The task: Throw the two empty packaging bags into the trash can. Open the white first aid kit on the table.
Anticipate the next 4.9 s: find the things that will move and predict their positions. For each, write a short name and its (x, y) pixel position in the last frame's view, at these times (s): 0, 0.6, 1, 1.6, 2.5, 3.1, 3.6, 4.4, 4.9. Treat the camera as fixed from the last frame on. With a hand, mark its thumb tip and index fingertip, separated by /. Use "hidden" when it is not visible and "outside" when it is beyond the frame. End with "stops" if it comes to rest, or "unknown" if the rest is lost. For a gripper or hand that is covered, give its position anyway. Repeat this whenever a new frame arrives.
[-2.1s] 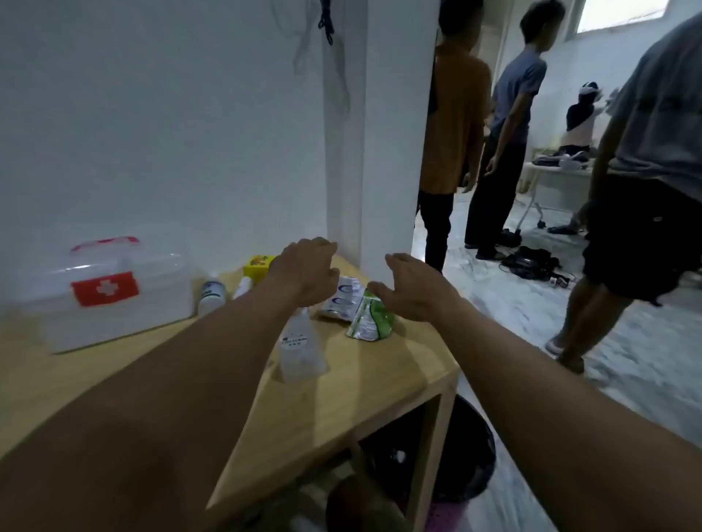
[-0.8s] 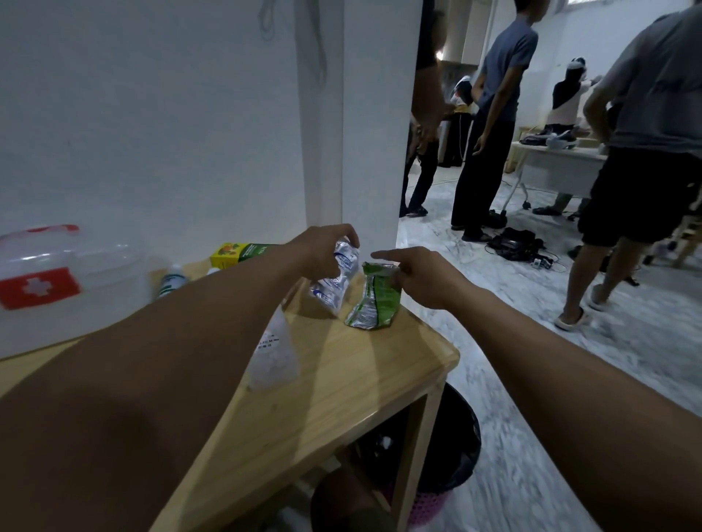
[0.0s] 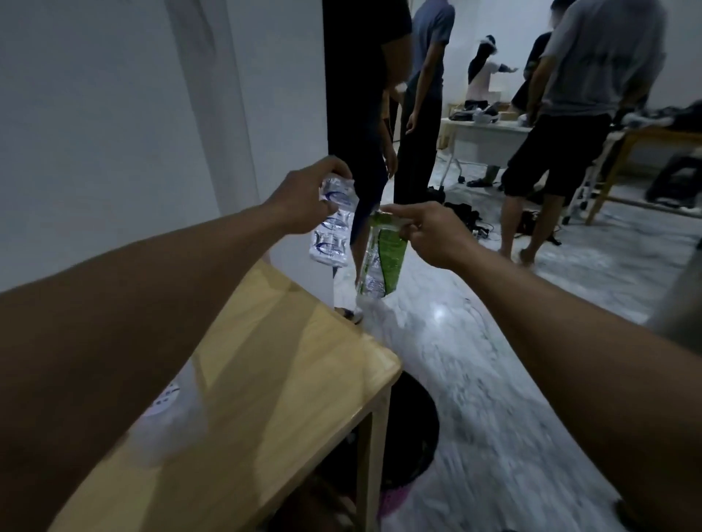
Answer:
silver and blue foil packet: (333, 223) (375, 278) (373, 324) (376, 411) hidden hidden hidden hidden hidden
green foil packet: (382, 257) (406, 315) (406, 348) hidden hidden hidden hidden hidden hidden
left hand: (337, 206)/(346, 177) (371, 262)/(385, 251) (371, 303)/(385, 302) (388, 305)/(388, 289) (78, 219)/(58, 173) outside outside outside outside
right hand: (413, 227)/(385, 207) (429, 298)/(406, 285) (427, 336)/(406, 321) (417, 328)/(415, 315) (184, 213)/(221, 195) outside outside outside outside

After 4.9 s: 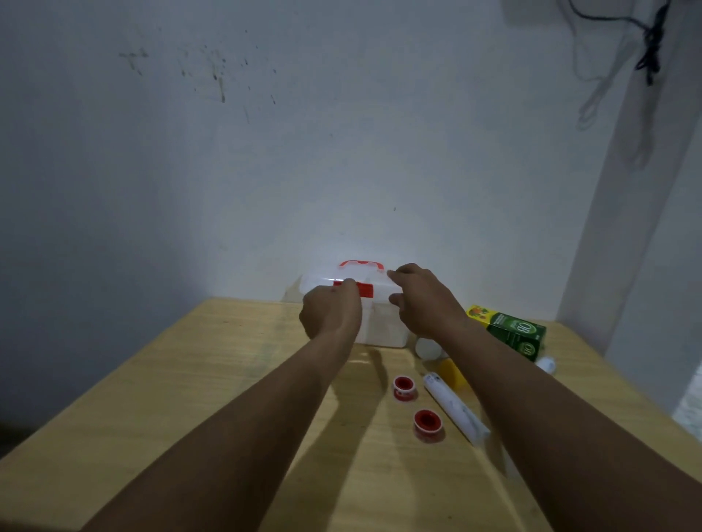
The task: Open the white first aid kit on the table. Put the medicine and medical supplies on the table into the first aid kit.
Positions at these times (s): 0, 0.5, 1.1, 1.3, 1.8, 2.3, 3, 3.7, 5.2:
white first aid kit with clear lid: (362, 305) (354, 303) (347, 300) stops
green and yellow medicine box: (508, 330) (508, 330) (508, 330) (508, 330) (508, 330) (508, 330) (495, 330) (510, 311) (366, 306)
left hand: (345, 287)/(346, 296) (342, 281)/(303, 280) (298, 233)/(296, 258) (299, 249)/(292, 244) (313, 255)/(294, 222) (317, 249)/(300, 227) (371, 313)/(360, 289) (355, 304)/(345, 282) (330, 304)/(330, 285)
right hand: (395, 296)/(390, 268) (397, 294)/(410, 271) (396, 248)/(411, 256) (399, 238)/(411, 236) (395, 272)/(414, 245) (397, 269)/(412, 246) (496, 320)/(499, 315) (522, 316)/(541, 300) (372, 301)/(370, 294)

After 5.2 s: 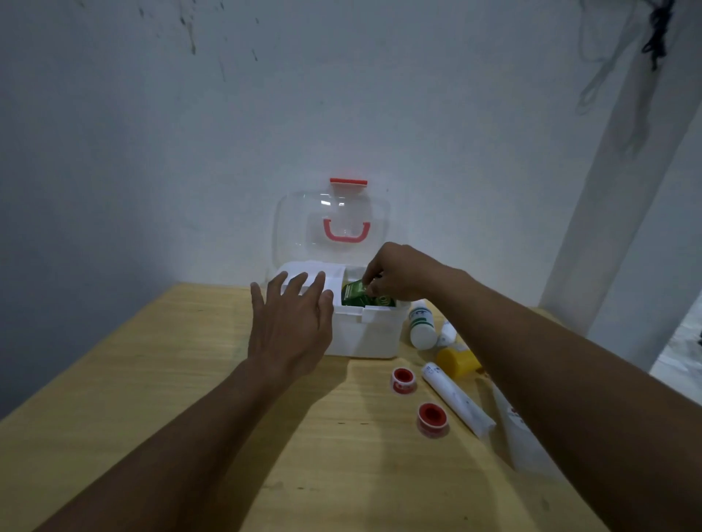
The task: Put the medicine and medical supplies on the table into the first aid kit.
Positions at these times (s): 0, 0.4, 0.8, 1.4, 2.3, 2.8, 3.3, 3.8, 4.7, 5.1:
clear plastic pack with round label: (524, 433) (524, 433) (524, 433) (532, 435) (454, 282) (402, 296) (363, 297) (355, 295) hidden hidden
left hand: (325, 292)/(321, 271) (325, 290)/(324, 270) (343, 298)/(339, 273) (349, 307)/(340, 275) (331, 286)/(326, 266) (347, 298)/(349, 277) (327, 291)/(329, 273) (327, 290)/(329, 271) (352, 301)/(348, 273) (353, 306)/(348, 276)
right hand: (367, 289)/(364, 281) (380, 271)/(370, 268) (418, 273)/(425, 257) (502, 406)/(525, 383) (450, 300)/(468, 278) (402, 302)/(410, 283) (385, 274)/(390, 271) (367, 279)/(371, 278) (440, 268)/(426, 270) (499, 329)/(510, 329)

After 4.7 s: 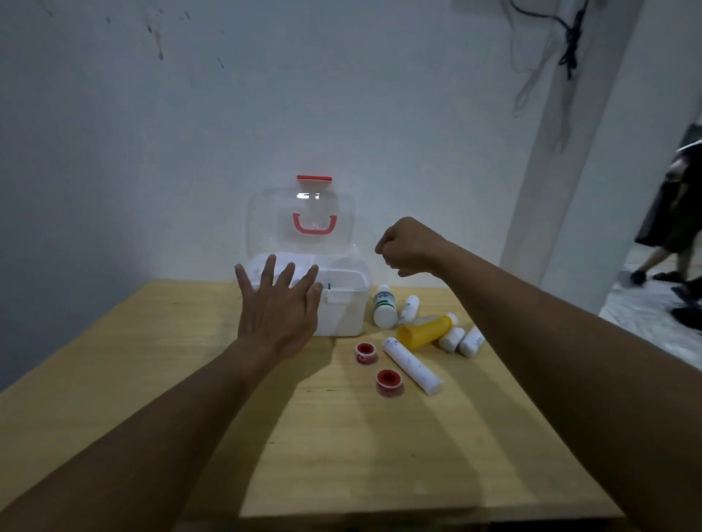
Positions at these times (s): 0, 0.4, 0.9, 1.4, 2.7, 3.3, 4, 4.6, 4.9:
pair of small white gauze rolls: (462, 341) (462, 341) (484, 358) (486, 361) (488, 356) (352, 268) hidden hidden hidden
left hand: (317, 284)/(315, 261) (318, 289)/(314, 264) (320, 291)/(313, 268) (321, 292)/(313, 270) (316, 286)/(311, 268) (281, 274)/(279, 258) (281, 274)/(281, 259) (301, 273)/(300, 260) (302, 275)/(300, 265)
right hand: (395, 252)/(384, 256) (448, 304)/(456, 303) (464, 336)/(468, 337) (460, 346)/(472, 347) (457, 356)/(479, 348) (348, 280)/(351, 264) (335, 281)/(325, 283) (366, 255)/(358, 257) (398, 270)/(394, 274)

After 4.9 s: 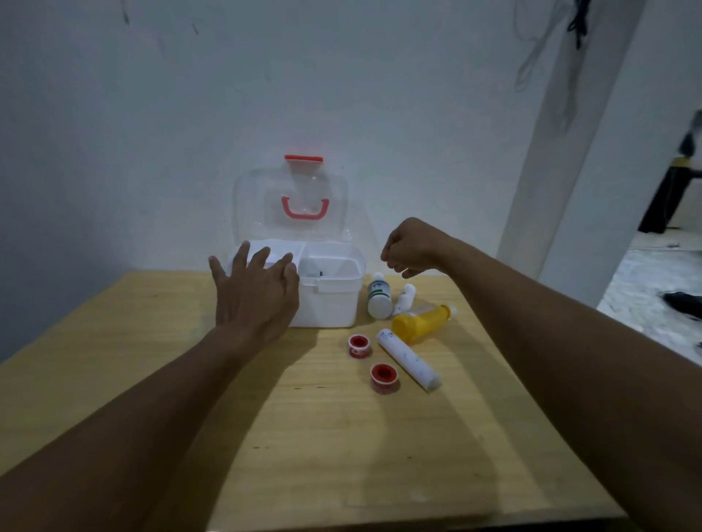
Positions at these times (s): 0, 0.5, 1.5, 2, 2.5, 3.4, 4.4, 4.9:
white bottle with green label: (380, 297) (379, 301) (331, 252) (334, 259) (347, 256) stops
yellow bottle with white cap: (421, 322) (421, 322) (421, 322) (421, 322) (421, 322) (410, 320) (341, 257) (343, 263)
right hand: (393, 257)/(389, 262) (362, 289)/(386, 282) (324, 257)/(322, 214) (343, 246)/(330, 237) (438, 283)/(429, 282) (437, 331)/(434, 312) (342, 243)/(331, 232) (342, 240)/(335, 239)

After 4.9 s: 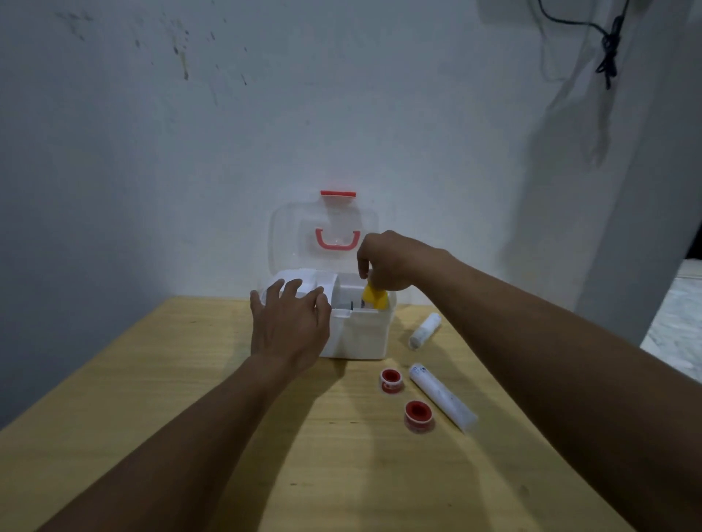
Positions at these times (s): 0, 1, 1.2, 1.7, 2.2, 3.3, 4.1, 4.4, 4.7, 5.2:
short white bandage roll: (424, 330) (424, 341) (449, 359) (461, 378) (467, 335) (377, 298) hidden hidden hidden hidden
long white bandage roll: (443, 396) (443, 396) (443, 396) (457, 389) (465, 342) (366, 302) hidden hidden hidden hidden
left hand: (319, 296)/(320, 289) (318, 297)/(318, 296) (319, 297)/(317, 298) (318, 296)/(316, 300) (295, 293)/(292, 281) stops
right hand: (374, 272)/(367, 272) (429, 335)/(426, 331) (426, 351)/(438, 340) (423, 373)/(445, 356) (453, 349)/(462, 334) (372, 304)/(360, 279) (361, 294)/(360, 294) (350, 298)/(345, 302) (386, 282)/(369, 290) (410, 426)/(399, 373)

